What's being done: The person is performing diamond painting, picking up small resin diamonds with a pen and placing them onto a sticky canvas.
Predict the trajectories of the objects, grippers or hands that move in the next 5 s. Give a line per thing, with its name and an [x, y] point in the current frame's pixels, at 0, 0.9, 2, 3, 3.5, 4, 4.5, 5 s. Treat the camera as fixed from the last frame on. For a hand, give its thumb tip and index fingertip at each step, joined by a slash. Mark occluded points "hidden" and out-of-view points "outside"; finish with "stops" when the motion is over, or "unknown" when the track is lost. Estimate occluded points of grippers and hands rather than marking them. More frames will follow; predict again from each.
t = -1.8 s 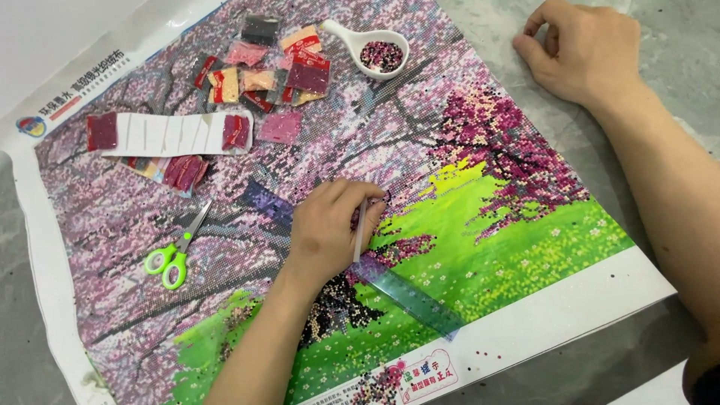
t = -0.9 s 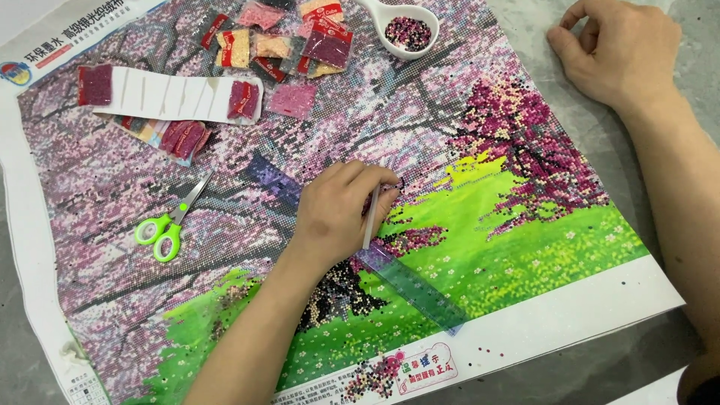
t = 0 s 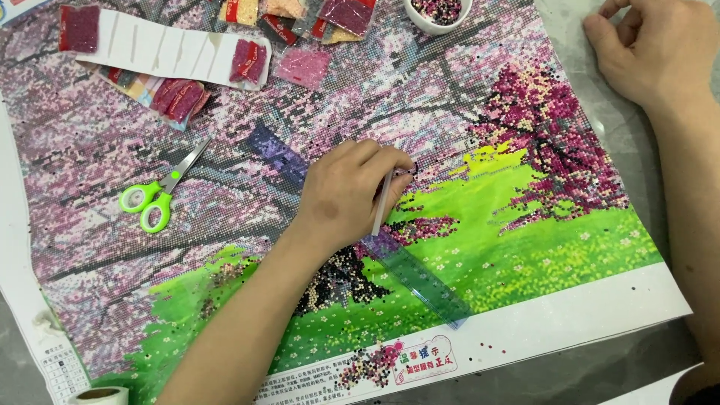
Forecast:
left hand: [409, 176]/[406, 168] [405, 175]/[400, 165] [402, 172]/[402, 165] [428, 177]/[428, 164] stops
right hand: [593, 19]/[609, 21] [599, 9]/[627, 44] [607, 12]/[626, 22] [611, 10]/[619, 11] stops

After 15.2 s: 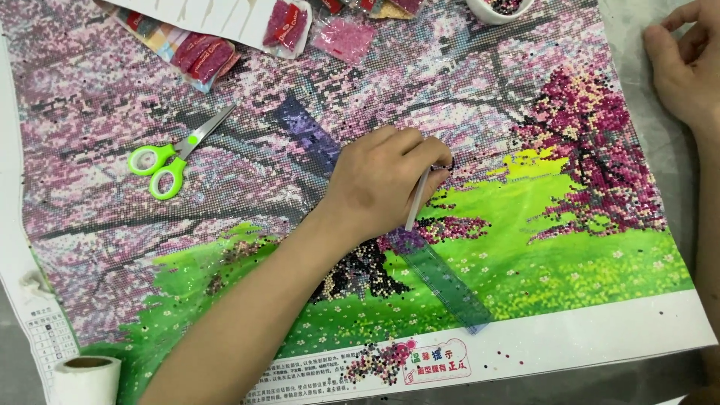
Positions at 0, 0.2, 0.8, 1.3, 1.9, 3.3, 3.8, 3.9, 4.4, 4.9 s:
translucent diamond painting pen: [417, 199] [417, 199] [419, 198] [419, 198] [426, 198] stops
left hand: [445, 170]/[444, 161] [443, 171]/[443, 162] [447, 170]/[446, 161] [450, 172]/[447, 161] [461, 175]/[458, 164] [467, 180]/[465, 171] stops
right hand: [649, 26]/[665, 28] [650, 26]/[666, 26] [649, 27]/[668, 26] [648, 27]/[664, 30] [667, 28]/[674, 30] stops

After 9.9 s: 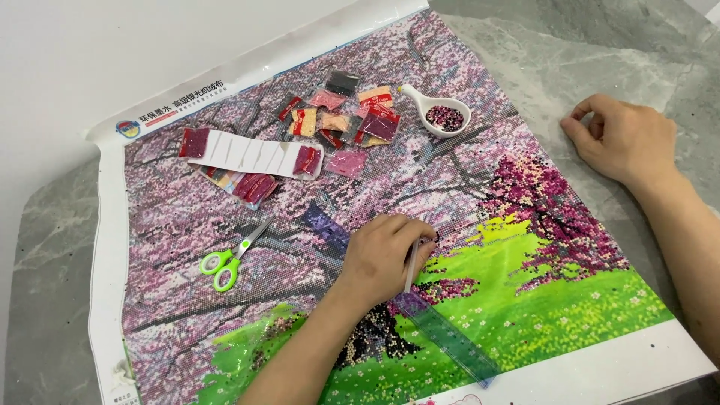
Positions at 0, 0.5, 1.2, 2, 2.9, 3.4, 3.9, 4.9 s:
right hand: [568, 122]/[580, 121] [569, 121]/[582, 120] [571, 120]/[584, 118] [569, 119]/[582, 119] [581, 112]/[592, 114] [588, 113]/[599, 116] [582, 112]/[593, 112] [571, 118]/[580, 118]

